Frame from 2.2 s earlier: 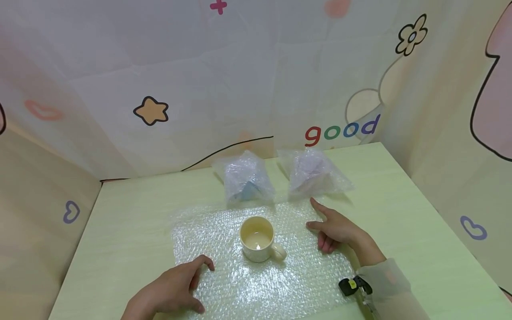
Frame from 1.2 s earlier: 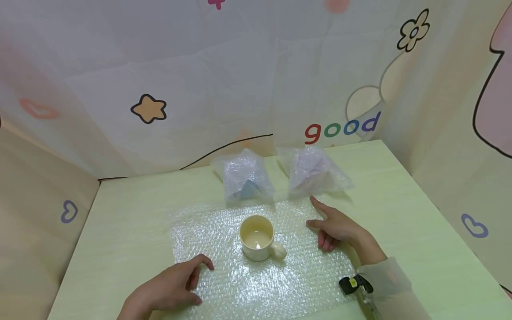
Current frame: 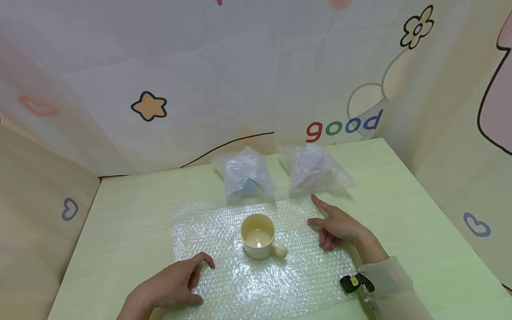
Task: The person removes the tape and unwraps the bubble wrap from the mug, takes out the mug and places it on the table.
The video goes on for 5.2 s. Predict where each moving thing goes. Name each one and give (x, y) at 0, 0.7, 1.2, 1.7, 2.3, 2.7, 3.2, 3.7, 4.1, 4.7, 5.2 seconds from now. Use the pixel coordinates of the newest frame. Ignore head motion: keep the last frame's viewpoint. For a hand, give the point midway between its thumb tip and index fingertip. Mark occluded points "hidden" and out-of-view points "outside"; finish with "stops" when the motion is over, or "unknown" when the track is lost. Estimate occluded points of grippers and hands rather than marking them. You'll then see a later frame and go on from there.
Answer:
pale yellow mug: (258, 236) (258, 236) (258, 236) (259, 237) (259, 237) (260, 236) (258, 235) (254, 234) (243, 235) (206, 228) (186, 226)
left hand: (215, 276) (216, 275) (231, 247) (256, 227) (264, 231) (265, 231) (265, 230) (261, 227) (251, 228) (217, 222) (199, 219)
right hand: (309, 205) (309, 207) (300, 223) (281, 243) (278, 244) (278, 244) (277, 243) (273, 242) (264, 241) (245, 241) (224, 245)

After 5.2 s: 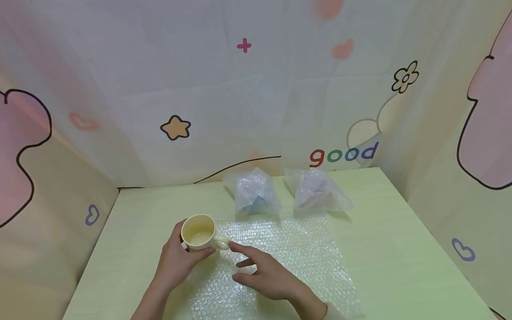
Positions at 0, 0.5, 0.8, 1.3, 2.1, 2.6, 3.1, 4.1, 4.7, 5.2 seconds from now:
pale yellow mug: (199, 234) (186, 230) (178, 227) (167, 220) (153, 208) (149, 205) (148, 207) stops
left hand: (211, 228) (197, 224) (189, 221) (178, 215) (166, 204) (162, 200) (159, 201) (155, 200) (149, 203) (178, 196)
right hand: (234, 252) (221, 248) (213, 243) (203, 235) (185, 225) (181, 218) (178, 217) (177, 217) (187, 226) (211, 223)

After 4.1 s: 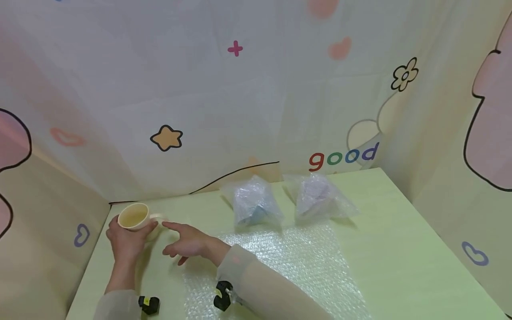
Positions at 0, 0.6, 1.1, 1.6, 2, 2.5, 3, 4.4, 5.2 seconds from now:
bubble-wrapped blue mug: (254, 202) (254, 202) (254, 202) (254, 202) (254, 202) (254, 202) (252, 199) (249, 189) (259, 218)
left hand: (149, 214) (141, 219) (172, 211) (208, 205) (226, 201) (235, 193) (240, 191) (244, 190) (252, 216)
right hand: (172, 232) (184, 242) (208, 238) (235, 222) (255, 204) (271, 184) (267, 184) (269, 184) (277, 210)

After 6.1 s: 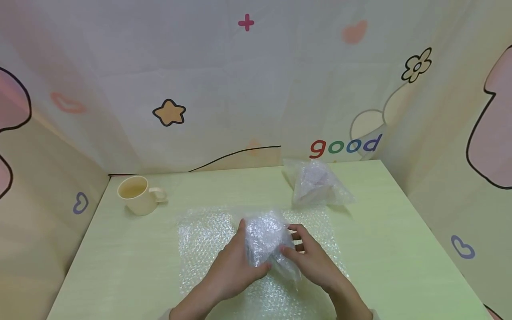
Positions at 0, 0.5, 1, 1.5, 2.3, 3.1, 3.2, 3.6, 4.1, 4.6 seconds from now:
left hand: (259, 234) (258, 240) (260, 232) (276, 238) (274, 232) (273, 231) (272, 231) (272, 230) (272, 228) (275, 231)

